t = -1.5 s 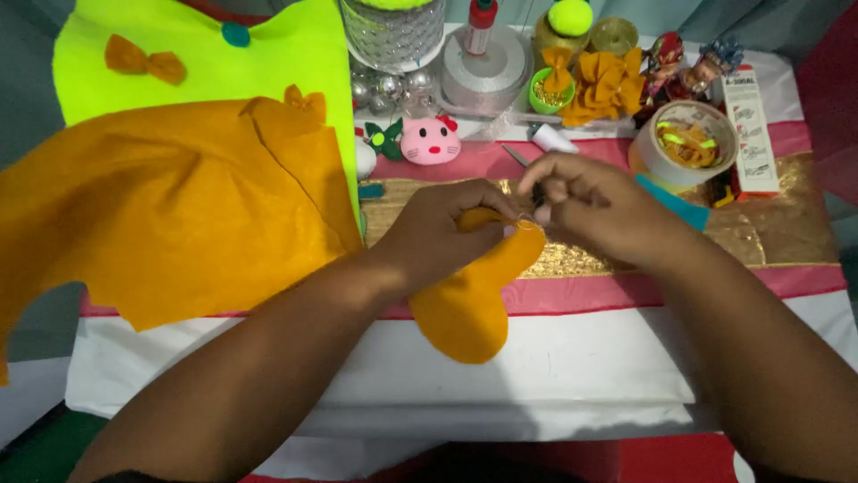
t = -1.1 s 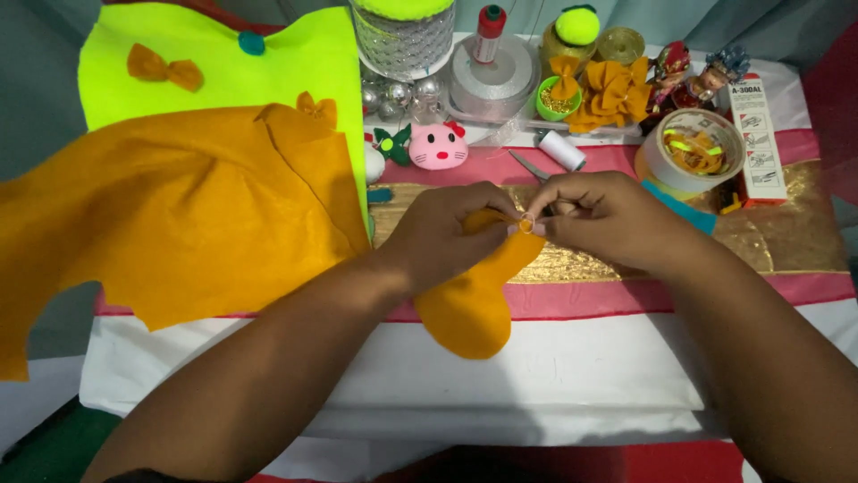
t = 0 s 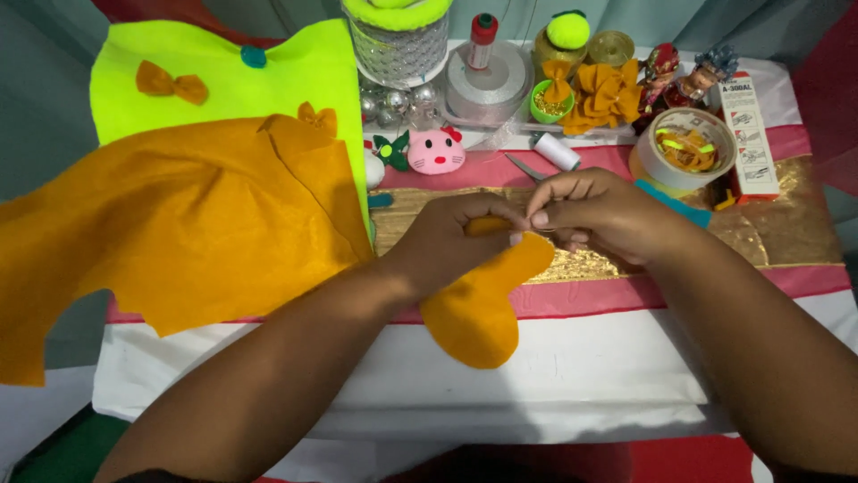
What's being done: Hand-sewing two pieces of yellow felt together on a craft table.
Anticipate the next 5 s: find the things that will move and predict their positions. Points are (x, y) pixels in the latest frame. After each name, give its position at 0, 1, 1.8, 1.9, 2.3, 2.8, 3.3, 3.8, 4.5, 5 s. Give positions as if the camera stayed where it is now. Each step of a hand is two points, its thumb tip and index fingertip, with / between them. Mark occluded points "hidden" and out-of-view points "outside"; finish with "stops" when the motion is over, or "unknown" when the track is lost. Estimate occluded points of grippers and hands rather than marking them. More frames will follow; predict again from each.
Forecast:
yellow felt heart pieces: (483, 293) (485, 291) (486, 302) (487, 301) (482, 293) (472, 272) (464, 276) (463, 281) (465, 280) (468, 267)
sewing needle with white thread: (531, 225) (546, 203) (543, 195) (540, 196) (570, 171) (552, 166) hidden hidden hidden (507, 203)
left hand: (513, 238)/(525, 224) (513, 241)/(519, 217) (520, 251)/(530, 236) (522, 254)/(530, 237) (511, 236)/(521, 225) (487, 208)/(491, 201) (485, 206)/(481, 217) (486, 211)/(483, 221) (490, 211)/(495, 214) (486, 195)/(495, 186)
right hand: (534, 222)/(525, 222) (558, 187)/(548, 184) (549, 178)/(545, 173) (542, 182)/(538, 177) (585, 160)/(564, 173) (561, 171)/(532, 150) (685, 89)/(683, 92) outside (814, 55)/(783, 56) (521, 210)/(507, 207)

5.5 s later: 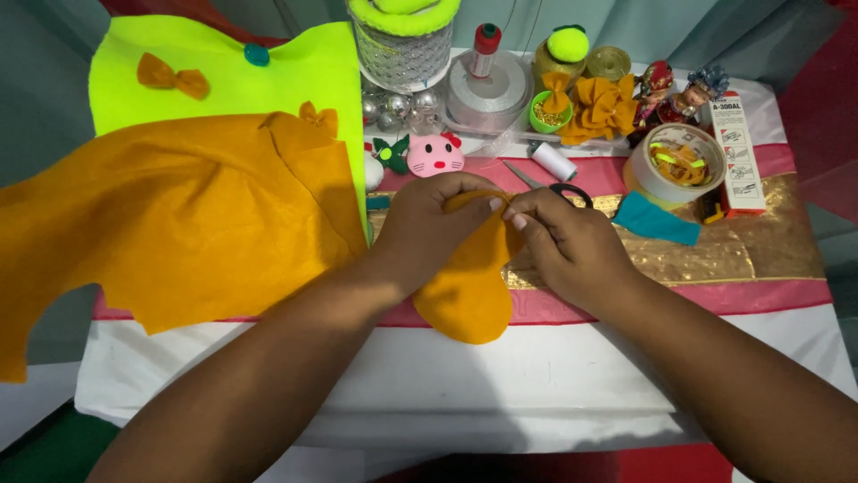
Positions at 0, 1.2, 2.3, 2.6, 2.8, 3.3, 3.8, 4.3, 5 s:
yellow felt heart pieces: (472, 271) (468, 287) (472, 272) (473, 275) (473, 270) (481, 282) (481, 286) (490, 294) (492, 296)
sewing needle with white thread: (509, 208) (506, 225) (501, 209) (504, 214) (520, 207) (507, 201) (516, 216) (525, 225) (541, 214)
left hand: (493, 202)/(501, 193) (500, 226)/(503, 221) (483, 207)/(495, 201) (497, 214)/(509, 202) (492, 212)/(499, 202) (516, 226)/(522, 219) (514, 239)/(524, 235) (526, 254)/(534, 247) (527, 250)/(534, 241)
right hand: (522, 215)/(508, 211) (520, 231)/(508, 232) (509, 219)/(498, 226) (515, 211)/(511, 232) (530, 213)/(523, 216) (540, 182)/(536, 173) (548, 200)/(529, 158) (532, 215)/(504, 185) (557, 193)/(548, 192)

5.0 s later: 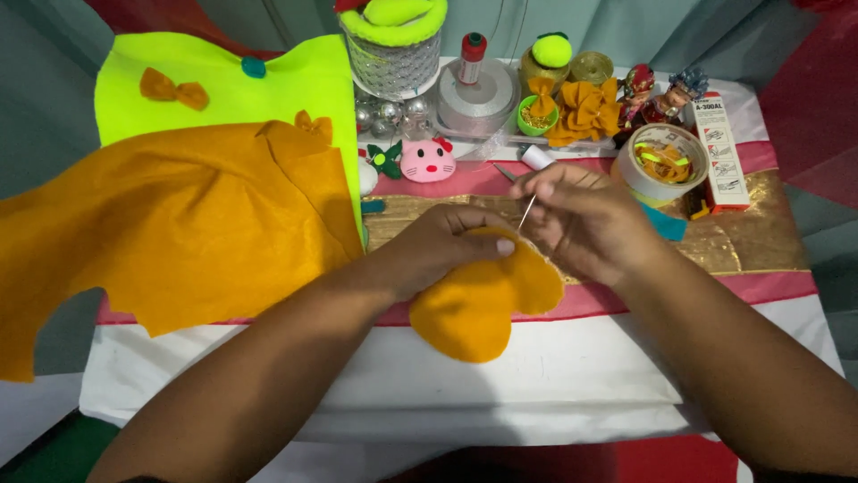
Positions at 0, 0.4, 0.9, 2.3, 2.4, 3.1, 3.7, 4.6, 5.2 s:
yellow felt heart pieces: (483, 293) (486, 302) (486, 316) (496, 344) (496, 342) (492, 348) (491, 340) (472, 291) (473, 289)
sewing needle with white thread: (527, 212) (601, 121) (617, 111) (679, 77) (672, 81) (651, 92) (613, 123) (501, 219) (506, 221)
left hand: (515, 247)/(522, 239) (515, 266)/(524, 250) (527, 279)/(531, 277) (529, 278)/(537, 299) (530, 271)/(538, 299) (534, 323)/(539, 321) (516, 302)/(525, 298) (492, 226)/(503, 218) (493, 223)/(505, 211)
right hand: (541, 192)/(532, 191) (615, 115)/(606, 112) (625, 108)/(621, 107) (702, 79)/(706, 77) (691, 82)/(696, 78) (672, 88)/(671, 85) (626, 111)/(625, 110) (512, 229)/(505, 224) (515, 226)/(507, 219)

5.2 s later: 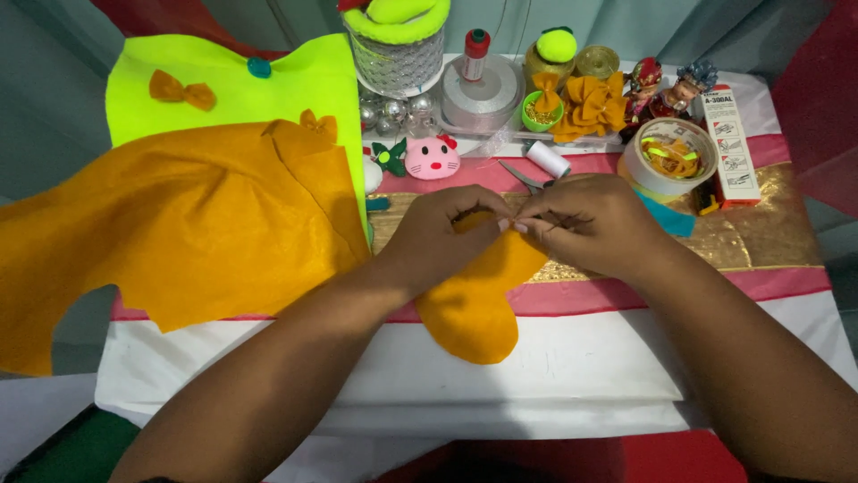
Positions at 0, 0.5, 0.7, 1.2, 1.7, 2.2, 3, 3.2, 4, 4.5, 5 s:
yellow felt heart pieces: (479, 287) (474, 287) (474, 288) (471, 294) (481, 260) (471, 283) (475, 287) (478, 282) (479, 269) stops
sewing needle with white thread: (512, 219) (500, 226) (497, 222) (492, 231) (513, 189) (605, 152) (756, 91) (697, 119) (507, 210) stops
left hand: (499, 220)/(511, 208) (487, 196)/(495, 203) (486, 195)/(493, 202) (486, 194)/(494, 199) (490, 212)/(481, 211) (506, 226)/(506, 229) (504, 226)/(505, 231) (503, 220)/(504, 224) (489, 197)/(495, 195) (491, 202)/(502, 197) (492, 209)/(499, 200)
right hand: (521, 224)/(513, 216) (517, 235)/(509, 228) (510, 233)/(501, 221) (500, 240)/(489, 227) (522, 198)/(508, 187) (656, 94)/(627, 97) (811, 60)/(783, 46) (794, 53)/(764, 34) (512, 215)/(515, 209) (513, 214)/(500, 211) (523, 218)/(509, 215)

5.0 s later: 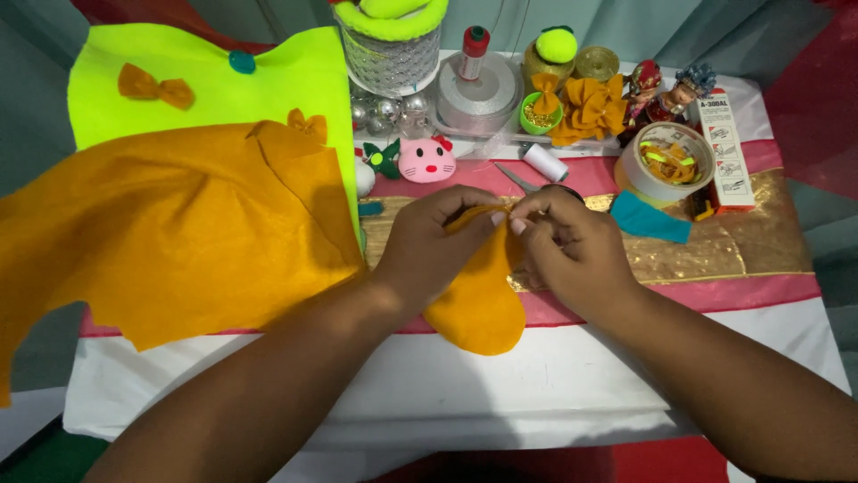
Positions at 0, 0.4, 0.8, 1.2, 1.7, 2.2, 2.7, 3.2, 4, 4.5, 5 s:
yellow felt heart pieces: (480, 282) (481, 283) (479, 281) (479, 285) (481, 277) (479, 274) (477, 273) (480, 277) (483, 291) (495, 303) (491, 276)
sewing needle with white thread: (511, 216) (511, 216) (509, 215) (508, 220) (508, 213) (503, 213) (497, 215) (515, 215) (537, 205) (551, 230) (529, 183)
left hand: (492, 216)/(500, 207) (488, 211)/(501, 206) (491, 214)/(499, 205) (497, 220)/(506, 213) (490, 215)/(494, 198) (484, 209)/(497, 200) (485, 210)/(497, 204) (486, 210)/(501, 204) (507, 237)/(515, 221) (528, 255)/(533, 242) (500, 217)/(511, 202)
right hand: (524, 225)/(510, 222) (526, 225)/(510, 220) (520, 225)/(506, 219) (518, 228)/(507, 224) (516, 230)/(501, 214) (518, 233)/(503, 219) (498, 254)/(499, 229) (508, 229)/(514, 205) (540, 211)/(527, 171) (513, 231)/(487, 177) (539, 179)/(517, 182)

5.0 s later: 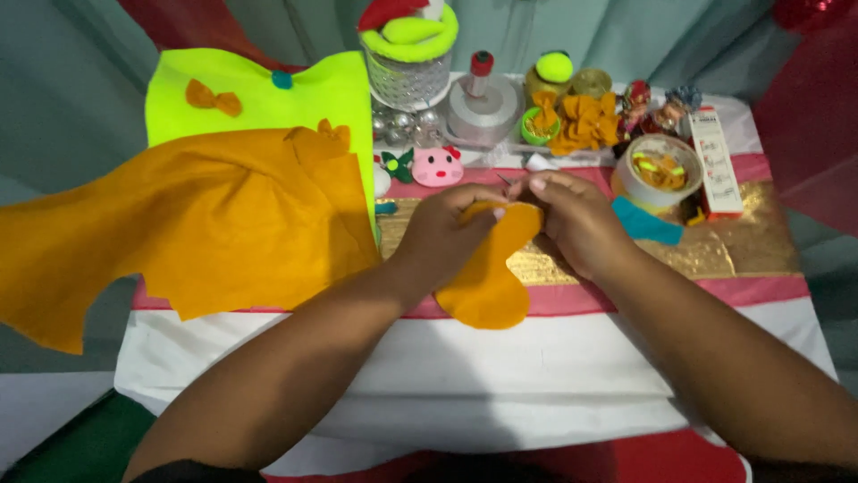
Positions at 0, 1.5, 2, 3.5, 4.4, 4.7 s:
yellow felt heart pieces: (489, 266) (484, 270) (482, 261) (490, 307) (489, 304) (485, 297)
sewing needle with white thread: (526, 185) (700, 90) hidden (520, 226) (533, 203) (567, 184)
left hand: (498, 213)/(508, 200) (500, 219)/(503, 216) (483, 204)/(489, 197) (517, 275)/(543, 259) (525, 262)/(537, 247) (511, 248)/(520, 234)
right hand: (534, 182)/(515, 185) (719, 77)/(726, 88) (812, 64)/(803, 71) (524, 205)/(517, 204) (540, 187)/(538, 181) (578, 173)/(574, 172)

